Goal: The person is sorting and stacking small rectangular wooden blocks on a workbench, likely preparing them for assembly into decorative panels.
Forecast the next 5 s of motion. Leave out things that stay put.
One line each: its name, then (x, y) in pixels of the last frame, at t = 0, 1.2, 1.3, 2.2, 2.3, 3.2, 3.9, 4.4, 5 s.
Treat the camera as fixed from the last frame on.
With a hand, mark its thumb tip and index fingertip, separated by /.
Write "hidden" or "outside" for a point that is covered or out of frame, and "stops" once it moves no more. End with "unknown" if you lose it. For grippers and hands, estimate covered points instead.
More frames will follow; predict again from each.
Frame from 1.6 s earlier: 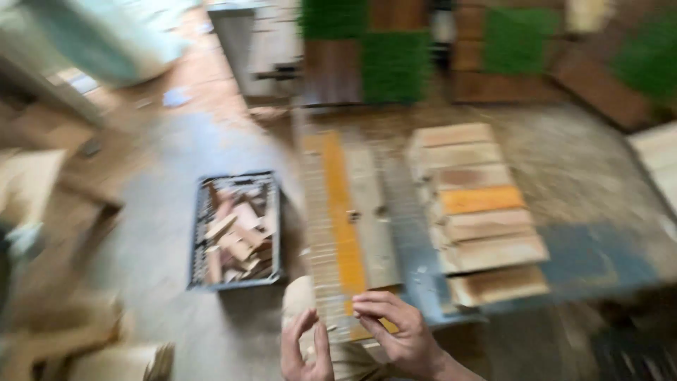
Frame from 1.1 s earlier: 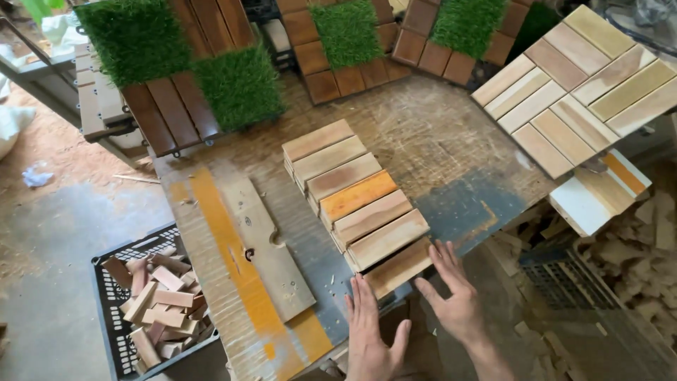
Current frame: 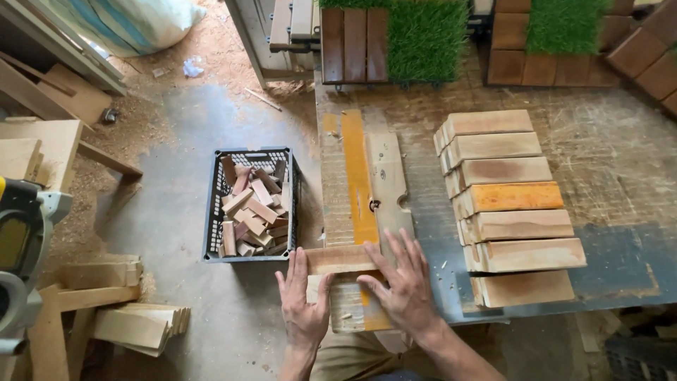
light brown wooden block: (338, 259) (336, 201) (336, 199) (338, 149) (341, 146) (340, 276) (343, 232) (342, 200) (341, 160)
left hand: (330, 278)/(301, 252) (342, 212)/(331, 191) (341, 211)/(331, 190) (340, 157)/(339, 142) (337, 154)/(347, 135) (339, 277)/(296, 256) (354, 243)/(340, 220) (352, 211)/(337, 188) (346, 168)/(335, 147)
right hand: (362, 279)/(368, 243) (355, 213)/(356, 190) (354, 212)/(356, 190) (347, 155)/(350, 136) (353, 148)/(357, 130) (364, 294)/(367, 254) (357, 246)/(359, 220) (354, 213)/(356, 189) (351, 168)/(352, 145)

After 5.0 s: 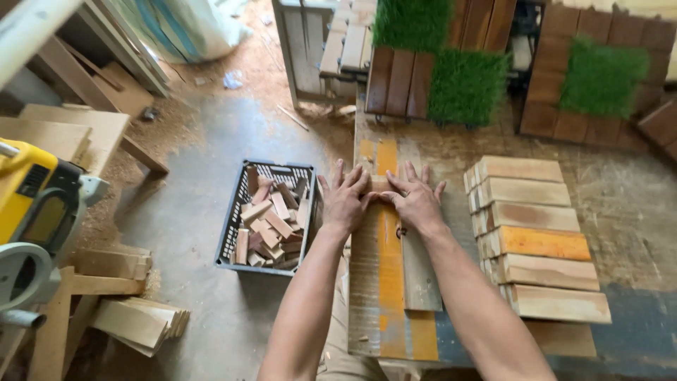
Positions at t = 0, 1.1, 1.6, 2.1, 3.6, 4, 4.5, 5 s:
light brown wooden block: (372, 185) (351, 296) (280, 225) (273, 216) stops
reddish tan wooden block: (559, 339) (559, 339) (559, 339) (559, 339) (364, 288) (372, 275) (374, 224) (377, 176)
left hand: (377, 194)/(369, 172) (296, 327)/(312, 311) (264, 263)/(266, 260) (450, 356)/(451, 341) (351, 298)/(324, 273) (367, 289)/(367, 266) (372, 234)/(370, 220) (372, 183)/(373, 171)
right hand: (383, 194)/(386, 173) (367, 299)/(365, 291) (361, 318)/(358, 286) (597, 354)/(603, 336) (382, 308)/(384, 275) (383, 291)/(383, 261) (381, 237)/(383, 216) (381, 186)/(382, 166)

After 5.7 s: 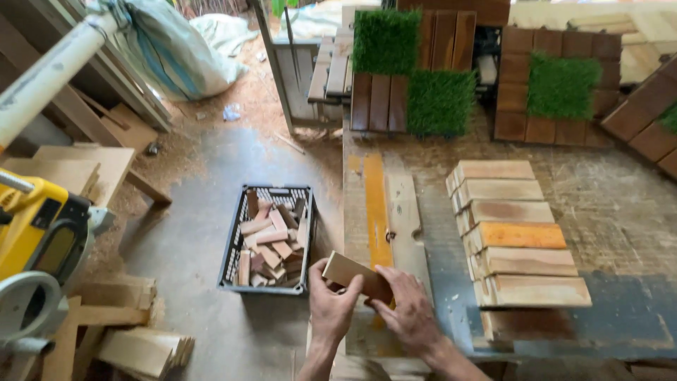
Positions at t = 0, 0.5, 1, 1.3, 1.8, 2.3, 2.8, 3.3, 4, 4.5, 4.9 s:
reddish tan wooden block: (359, 278) (358, 298) (367, 256) (367, 242) (365, 200) (377, 234) (371, 273) (273, 243) (277, 260) stops
dark brown wooden block: (531, 324) (531, 324) (531, 324) (531, 324) (531, 324) (531, 324) (531, 324) (531, 324) (531, 324) (507, 327) (366, 293)
left hand: (359, 278)/(334, 261) (350, 299)/(329, 272) (366, 264)/(357, 240) (368, 246)/(358, 222) (362, 206)/(355, 187) (360, 219)/(371, 248) (320, 281)/(335, 273) (265, 270)/(235, 283) (470, 355)/(462, 323) (492, 368)/(471, 318) (360, 322)/(325, 288)
right hand: (369, 303)/(377, 266) (375, 310)/(372, 281) (371, 267)/(373, 241) (371, 250)/(372, 223) (368, 208)/(369, 186) (395, 234)/(402, 190) (389, 259)/(386, 252) (309, 261)/(310, 226) (586, 347)/(589, 330) (528, 360)/(555, 340) (398, 318)/(403, 294)

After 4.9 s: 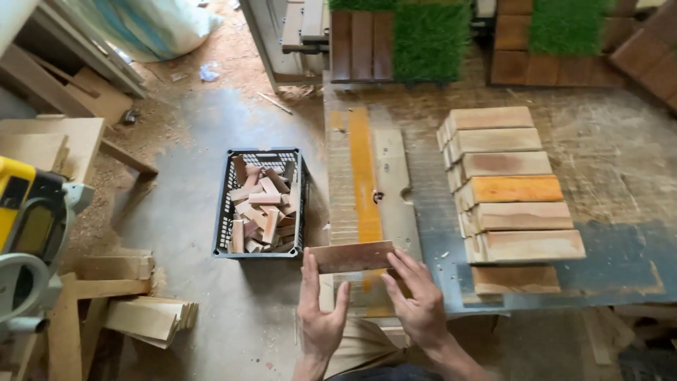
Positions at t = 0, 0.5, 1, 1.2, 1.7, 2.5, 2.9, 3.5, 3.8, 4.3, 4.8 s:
dark brown wooden block: (351, 257) (341, 251) (348, 223) (345, 203) (347, 192) (355, 145) (351, 139) (338, 258) (349, 253) (352, 209) (350, 194)
left hand: (347, 285)/(308, 254) (348, 278)/(307, 246) (351, 234)/(340, 215) (350, 213)/(338, 194) (349, 202)/(338, 183) (349, 151)/(347, 136) (349, 155)/(345, 145) (327, 256)/(302, 240) (335, 254)/(324, 222) (358, 221)/(349, 200) (358, 207)/(348, 185)
right hand: (385, 279)/(389, 256) (359, 270)/(366, 229) (359, 239)/(361, 212) (358, 217)/(361, 190) (357, 206)/(360, 180) (362, 153)/(370, 126) (383, 165)/(387, 142) (357, 274)/(357, 239) (366, 265)/(362, 241) (362, 222)/(361, 201) (361, 208)/(360, 185)

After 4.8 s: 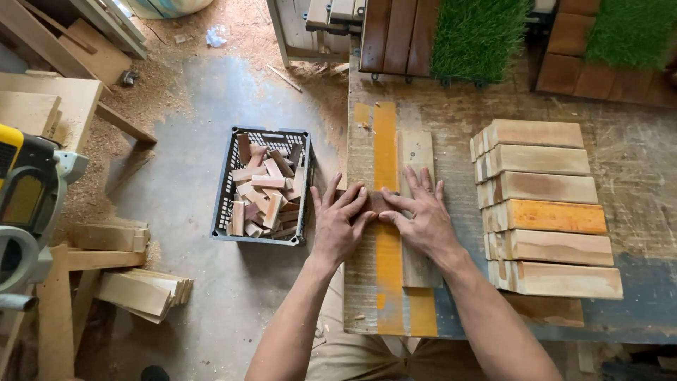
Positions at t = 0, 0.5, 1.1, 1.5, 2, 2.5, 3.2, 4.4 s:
dark brown wooden block: (371, 201) (373, 174) (378, 141) (353, 242) (336, 279) (301, 258) (261, 224) (261, 224)
tan wooden block: (543, 311) (543, 311) (543, 311) (543, 311) (543, 311) (543, 311) (543, 311) (424, 302)
left hand: (377, 215)/(368, 190) (376, 186)/(368, 163) (382, 158)/(379, 139) (322, 252)/(343, 241) (271, 332)/(282, 292) (269, 317)/(260, 289) (331, 306)/(321, 288) (393, 320)/(385, 298)
right hand: (380, 217)/(381, 191) (381, 188)/(381, 163) (392, 158)/(389, 127) (384, 241)/(380, 213) (347, 287)/(341, 267) (300, 287)/(300, 252) (432, 331)/(428, 308) (455, 322)/(465, 303)

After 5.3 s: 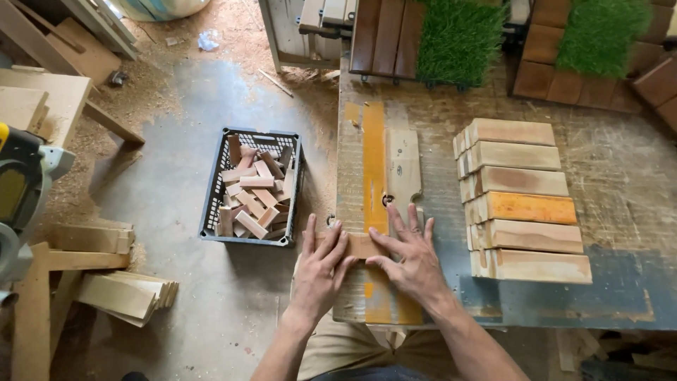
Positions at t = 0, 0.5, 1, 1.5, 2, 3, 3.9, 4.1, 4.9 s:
tan wooden block: (359, 246) (357, 194) (356, 178) (360, 136) (344, 247) (358, 220) (357, 163) (357, 143) (377, 245)
left hand: (355, 258)/(346, 232) (358, 207)/(347, 183) (359, 190)/(349, 170) (354, 155)/(346, 140) (343, 247)/(303, 215) (364, 231)/(345, 204) (362, 174)/(346, 149) (363, 164)/(346, 132) (335, 244)/(346, 223)
right hand: (370, 261)/(370, 230) (366, 211)/(369, 182) (365, 194)/(369, 168) (375, 159)/(391, 127) (367, 275)/(381, 222) (368, 237)/(369, 212) (365, 176)/(370, 152) (367, 157)/(369, 132) (422, 233)/(424, 219)

